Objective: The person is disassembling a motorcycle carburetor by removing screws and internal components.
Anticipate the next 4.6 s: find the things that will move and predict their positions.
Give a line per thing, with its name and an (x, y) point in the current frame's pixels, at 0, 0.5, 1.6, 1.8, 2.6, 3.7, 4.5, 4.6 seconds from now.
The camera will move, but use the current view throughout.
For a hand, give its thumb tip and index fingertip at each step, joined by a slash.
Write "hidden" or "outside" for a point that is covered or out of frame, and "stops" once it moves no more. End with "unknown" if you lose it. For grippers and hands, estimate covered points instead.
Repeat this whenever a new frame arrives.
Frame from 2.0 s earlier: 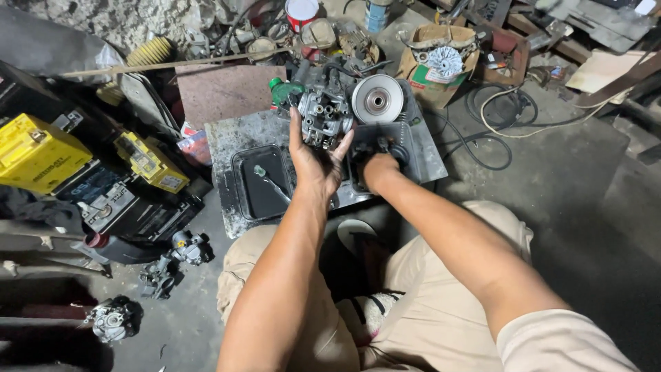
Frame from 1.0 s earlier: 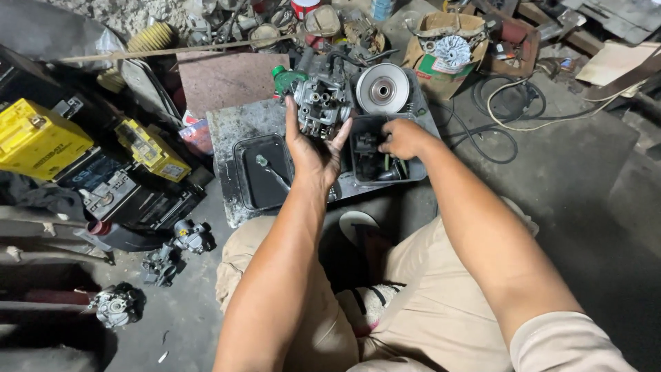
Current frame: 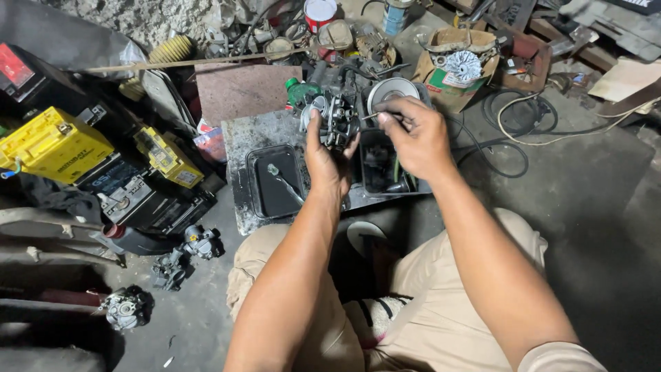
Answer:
left hand: (315, 106)/(327, 112) (323, 101)/(311, 128) (332, 106)/(311, 131) (332, 106)/(311, 130) (340, 105)/(313, 128) (338, 106)/(319, 130) (330, 108)/(341, 111) (327, 109)/(336, 111)
right hand: (382, 115)/(377, 107) (368, 117)/(363, 111) (372, 110)/(386, 127) (372, 112)/(385, 130) (376, 112)/(388, 126) (377, 114)/(386, 120) (366, 122)/(375, 115) (391, 102)/(391, 96)

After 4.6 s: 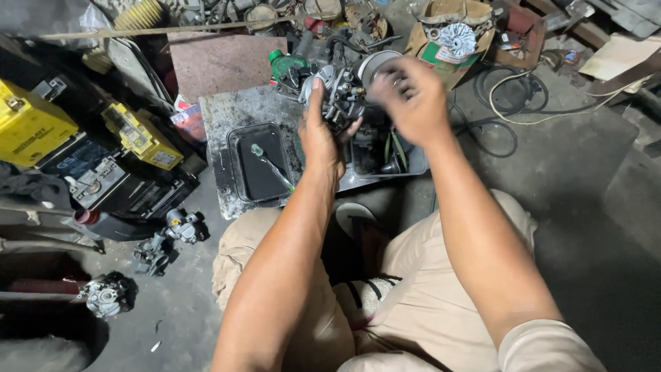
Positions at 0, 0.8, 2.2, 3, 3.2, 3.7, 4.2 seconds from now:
silver carburetor body: (335, 95) (333, 93) (329, 95) (314, 96) (309, 95) stops
orange carburetor float: hidden hidden hidden (385, 96) (381, 89) (367, 90) (362, 111)
black diaphragm slide with spring: hidden (395, 138) (368, 157) stops
left hand: (316, 83)/(326, 85) (313, 74)/(325, 93) (307, 75)/(319, 89) (276, 80)/(308, 85) (267, 84)/(305, 87) (271, 86)/(307, 87) (266, 94)/(302, 94)
right hand: (386, 76)/(385, 70) (392, 115)/(393, 120) (401, 132)/(408, 127) (395, 106)/(395, 93) (390, 102)/(391, 86) (376, 102)/(376, 91) (378, 103)/(371, 99)

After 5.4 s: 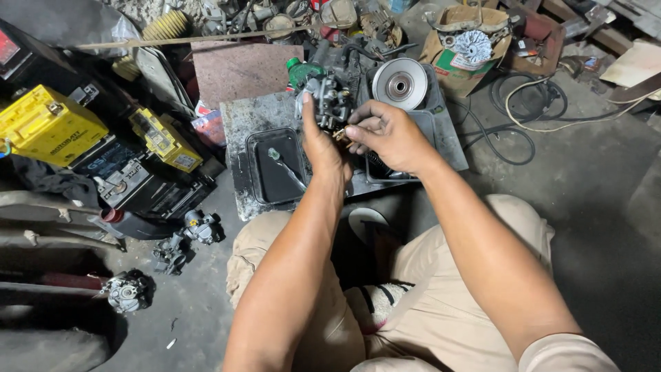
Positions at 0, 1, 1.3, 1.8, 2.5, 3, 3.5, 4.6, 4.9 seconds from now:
silver carburetor body: (326, 104) (312, 108) (319, 129) (326, 131) (333, 135) stops
orange carburetor float: (342, 134) (343, 119) (346, 109) (340, 116) (344, 125) stops
left hand: (309, 93)/(329, 105) (270, 101)/(313, 101) (278, 118)/(318, 116) (292, 123)/(330, 119) (302, 122)/(339, 124) (302, 122)/(341, 124) (302, 121)/(344, 122) (311, 129)/(345, 131) (310, 128)/(343, 130)
right hand: (349, 133)/(349, 120) (338, 142)/(346, 98) (346, 123)/(351, 90) (342, 136)/(339, 94) (346, 140)/(338, 104) (337, 138)/(335, 107) (331, 129)/(335, 110) (331, 132)/(340, 112) (330, 131)/(339, 113)

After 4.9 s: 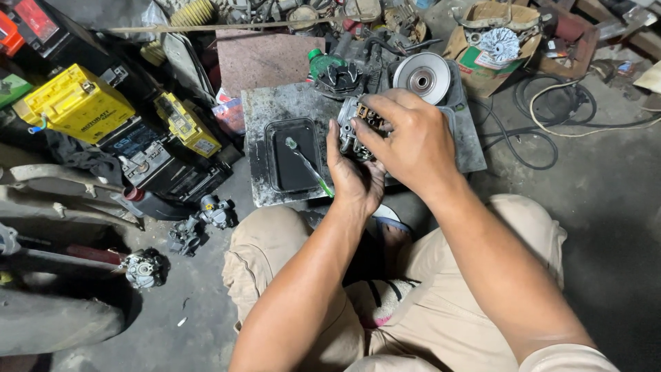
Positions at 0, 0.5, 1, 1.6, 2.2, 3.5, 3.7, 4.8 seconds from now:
silver carburetor body: (356, 128) (359, 129) (360, 125) (372, 123) (396, 87) (406, 42) (406, 45) (407, 52)
orange carburetor float: (369, 117) (372, 119) (381, 113) (389, 102) (404, 55) (435, 9) (436, 13) (426, 25)
left hand: (331, 118)/(363, 123) (330, 117)/(363, 119) (336, 120)/(348, 128) (341, 122)/(366, 113) (369, 89)/(388, 90) (375, 53)/(400, 49) (375, 57)/(400, 51) (381, 58)/(403, 55)
right hand: (352, 121)/(362, 104) (370, 118)/(369, 102) (381, 104)/(377, 87) (384, 93)/(386, 79) (388, 48)/(393, 43) outside (427, 1)/outside (415, 15)/outside

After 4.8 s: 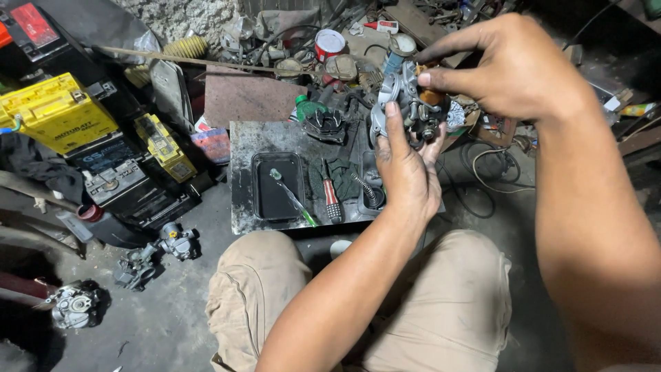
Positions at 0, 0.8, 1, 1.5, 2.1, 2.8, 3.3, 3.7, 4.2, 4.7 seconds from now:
silver carburetor body: (408, 105) (385, 160) (385, 165) (380, 175) (373, 163) stops
orange carburetor float: (429, 88) (394, 152) (395, 156) (392, 167) (377, 157) stops
left hand: (390, 107)/(401, 108) (350, 159)/(373, 150) (347, 161)/(376, 153) (348, 156)/(384, 159) (345, 144)/(369, 162) (345, 141)/(353, 164) (341, 146)/(370, 157) stops
right hand: (423, 79)/(420, 62) (400, 135)/(400, 120) (400, 135)/(399, 124) (389, 152)/(398, 143) (411, 169)/(411, 169) (400, 162)/(401, 159) (402, 163)/(405, 164) (409, 168)/(408, 167) (409, 169)/(411, 168) (406, 178)/(405, 171)

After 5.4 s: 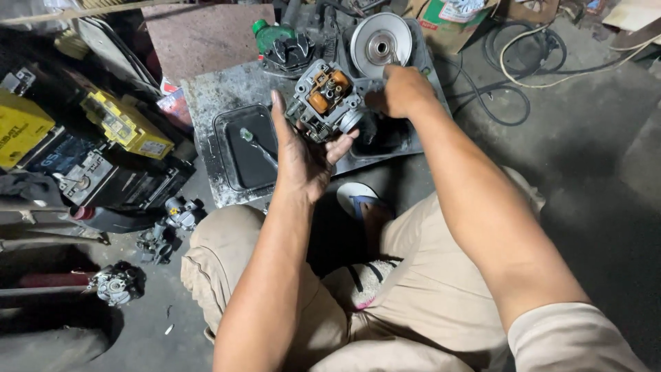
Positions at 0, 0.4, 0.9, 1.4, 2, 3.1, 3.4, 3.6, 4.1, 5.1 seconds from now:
orange carburetor float: (328, 91) (327, 90) (327, 90) (325, 88) (327, 89) (333, 96) (333, 95) (334, 92) (334, 96) (354, 105)
green-handled pliers: (393, 62) (398, 65) (387, 93) (387, 93) (387, 93) (387, 93) (387, 93) (387, 93) hidden hidden
left hand: (272, 98)/(329, 93) (271, 99)/(324, 91) (267, 93)/(314, 105) (269, 97)/(329, 90) (271, 97)/(329, 90) (270, 97)/(321, 108) (269, 95)/(318, 108) (268, 95)/(315, 111) (280, 100)/(327, 88) (305, 105)/(321, 104)
right hand: (383, 102)/(387, 86) (395, 97)/(391, 82) (374, 131)/(377, 122) (385, 92)/(385, 90) (375, 81)/(386, 85) (401, 113)/(408, 118) (403, 111)/(405, 116) (403, 115)/(407, 116) (368, 77)/(366, 68) (358, 80)/(364, 75)

